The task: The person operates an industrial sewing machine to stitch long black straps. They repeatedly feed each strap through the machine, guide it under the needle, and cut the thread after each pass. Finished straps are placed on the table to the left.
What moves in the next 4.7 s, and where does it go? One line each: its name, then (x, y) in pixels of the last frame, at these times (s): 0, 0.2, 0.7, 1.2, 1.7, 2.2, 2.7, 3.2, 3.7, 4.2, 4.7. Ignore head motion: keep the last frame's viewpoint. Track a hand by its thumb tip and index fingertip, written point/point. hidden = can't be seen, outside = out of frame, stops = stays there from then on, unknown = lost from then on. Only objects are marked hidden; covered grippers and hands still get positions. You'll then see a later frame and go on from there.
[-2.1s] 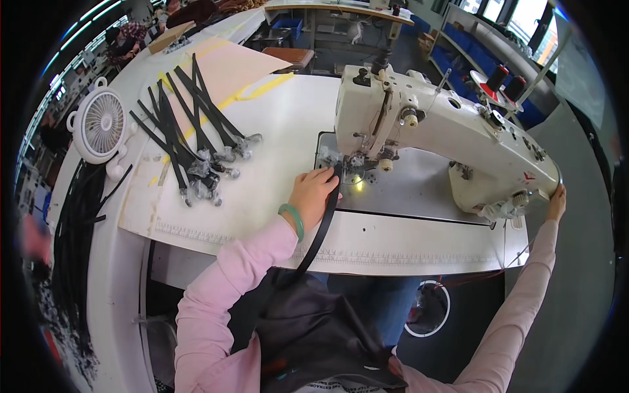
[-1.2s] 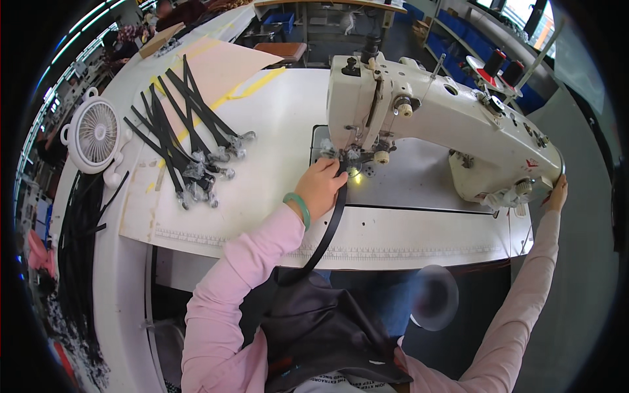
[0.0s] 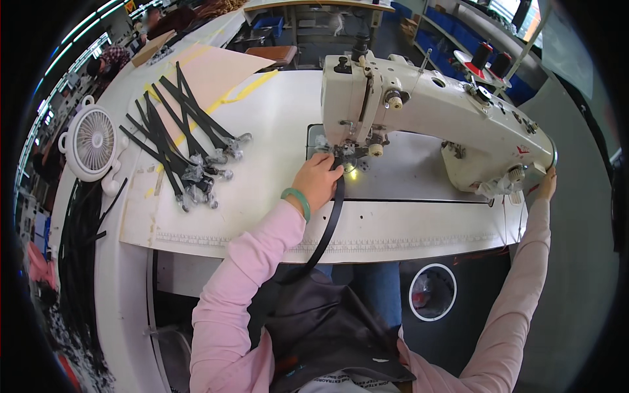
black strap with wrapped metal clasp: (325, 241) (326, 240) (327, 236) (321, 244) (321, 242) (315, 245) (323, 244) (327, 244) (339, 242) (347, 249) (351, 224)
metal thread snips on a red cord: hidden hidden hidden hidden hidden hidden hidden hidden (389, 239) (364, 239) (374, 232)
left hand: (331, 179)/(342, 168) (333, 180)/(343, 167) (330, 182)/(340, 173) (332, 180)/(342, 170) (329, 176)/(341, 167) (324, 178)/(334, 168) (331, 178)/(334, 172) (332, 182)/(337, 174) (332, 189)/(340, 181) (324, 189)/(340, 178) (343, 122)/(333, 104)
right hand: (554, 163)/(549, 164) (552, 179)/(546, 175) (556, 150)/(553, 153) (560, 147)/(561, 147) (559, 144)/(559, 147) (551, 150)/(547, 153) (556, 144)/(555, 145) (552, 177)/(548, 176) (384, 225)/(380, 215) (351, 237)/(347, 224) (358, 235)/(353, 206)

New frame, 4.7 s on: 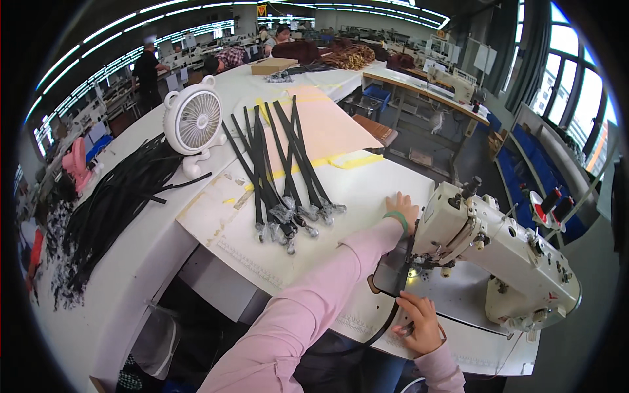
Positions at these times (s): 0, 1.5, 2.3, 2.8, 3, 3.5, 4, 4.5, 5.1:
black strap with wrapped metal clasp: (391, 316) (382, 331) (394, 314) (386, 327) (381, 331) (392, 298) (394, 292) (396, 289) (397, 287)
black strap with wrapped metal clasp: hidden (394, 214) (289, 141) (169, 195) stops
metal thread snips on a red cord: (407, 329) (396, 331) (400, 325) (396, 326) (392, 325) stops
left hand: (412, 224)/(410, 204) (371, 271)/(379, 252) (219, 164)/(225, 158) (98, 230)/(105, 224) (235, 250)/(244, 239) (387, 278)/(398, 272) (388, 285)/(398, 272) stops
right hand: (393, 328)/(400, 303) (390, 323)/(387, 313) (393, 318)/(392, 306) (393, 320)/(391, 309) (388, 320)/(388, 309) (386, 324)/(388, 316) stops

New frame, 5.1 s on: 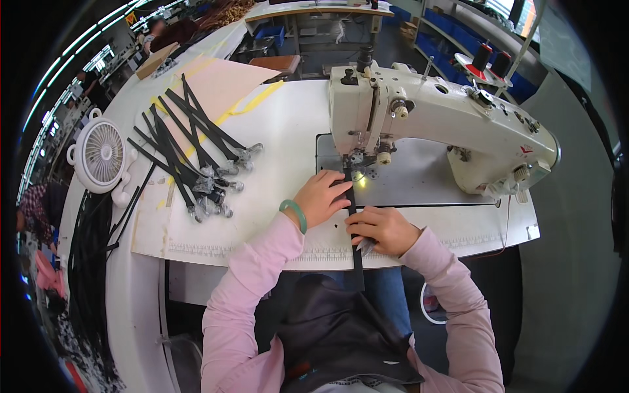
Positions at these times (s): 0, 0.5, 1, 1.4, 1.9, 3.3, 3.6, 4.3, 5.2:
black strap with wrapped metal clasp: (351, 198) (351, 196) (349, 189) (349, 181) (348, 174) (342, 160) (307, 110) hidden (285, 115)
metal thread snips on a red cord: (366, 245) (366, 244) (366, 245) (367, 245) (386, 250) hidden hidden hidden hidden
left hand: (345, 204)/(349, 184) (347, 206)/(350, 184) (347, 209)/(351, 184) (348, 209)/(348, 185) (342, 193)/(345, 187) (340, 157)/(345, 152) (335, 167)/(328, 159) unknown
right hand: (357, 242)/(356, 232) (358, 242)/(355, 230) (358, 241)/(354, 230) (358, 240)/(355, 229) (374, 244)/(377, 232) (559, 155)/(555, 158) (558, 157)/(554, 160) (559, 157)/(555, 159) (557, 163)/(552, 161)

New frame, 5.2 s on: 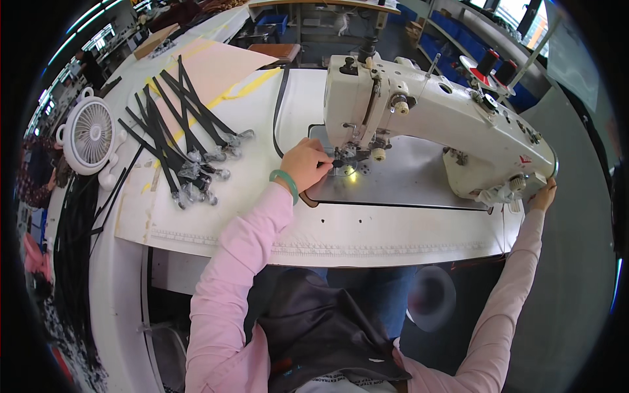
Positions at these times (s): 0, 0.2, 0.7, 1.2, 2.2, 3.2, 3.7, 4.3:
black strap with wrapped metal clasp: (279, 103) (277, 102) (277, 105) (279, 101) (279, 102) (295, 159) (304, 268) (347, 270)
metal thread snips on a red cord: hidden hidden hidden hidden hidden (419, 233) (354, 237) (355, 249)
left hand: (329, 167)/(330, 164) (329, 166)/(329, 162) (330, 165)/(329, 161) (329, 162)/(328, 159) (330, 162)/(325, 159) (354, 223)/(343, 218) (362, 293)/(359, 275) (337, 338)/(337, 328)
right hand: (552, 176)/(547, 174) (546, 184)/(540, 177) (552, 173)/(548, 173) (550, 173)/(543, 173) (552, 180)/(545, 175) (415, 224)/(413, 220) (353, 232)/(342, 222) (349, 242)/(346, 236)

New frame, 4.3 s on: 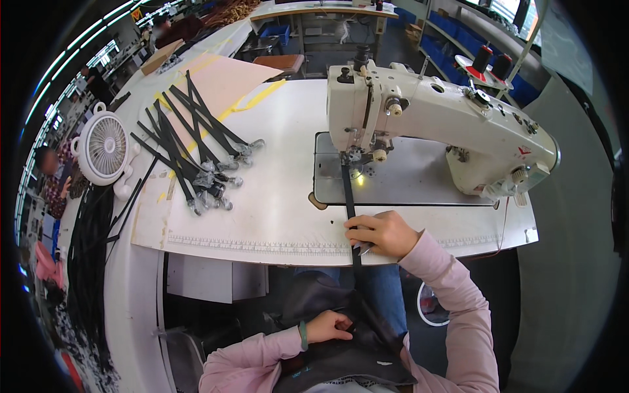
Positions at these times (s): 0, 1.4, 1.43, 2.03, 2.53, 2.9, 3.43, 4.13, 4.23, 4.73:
black strap with wrapped metal clasp: (358, 270) (358, 218) (356, 210) (350, 207) (350, 206) (350, 203) (350, 198) (349, 187) (349, 184) (348, 178)
metal thread snips on a red cord: (365, 249) (370, 238) (370, 238) (365, 245) (362, 248) (364, 248) (365, 249) (372, 252) (374, 247) (374, 218)
left hand: (350, 338)/(350, 328) (349, 204)/(349, 183) (350, 204)/(349, 183) (344, 205)/(342, 192) (342, 205)/(342, 183) (343, 204)/(343, 183) (343, 204)/(343, 182) (345, 206)/(343, 183) (345, 205)/(344, 184) (339, 193)/(344, 186)
right hand: (359, 242)/(355, 236) (364, 236)/(357, 228) (364, 236)/(357, 228) (361, 242)/(353, 233) (359, 245)/(353, 235) (359, 244)/(354, 234) (358, 244)/(353, 235) (374, 248)/(356, 236) (375, 243)/(356, 230) (375, 219)/(358, 205)

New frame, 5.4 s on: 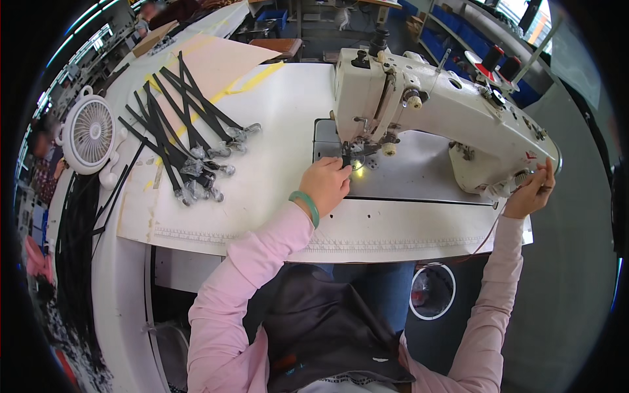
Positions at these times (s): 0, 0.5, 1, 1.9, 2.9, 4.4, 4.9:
black strap with wrapped metal clasp: (347, 157) (346, 155) (340, 155) (344, 153) (347, 150) (342, 150) (323, 97)
left hand: (343, 180)/(345, 169) (341, 178)/(346, 168) (340, 177)/(344, 169) (341, 171)/(345, 165) (341, 170)/(343, 166) (338, 172)/(340, 167) (315, 146)/(317, 142)
right hand: (539, 168)/(542, 157) (559, 158)/(556, 160) (559, 160)/(555, 161) (554, 170)/(547, 168) (558, 162)/(553, 164) (552, 179)/(549, 175) (560, 149)/(558, 153)

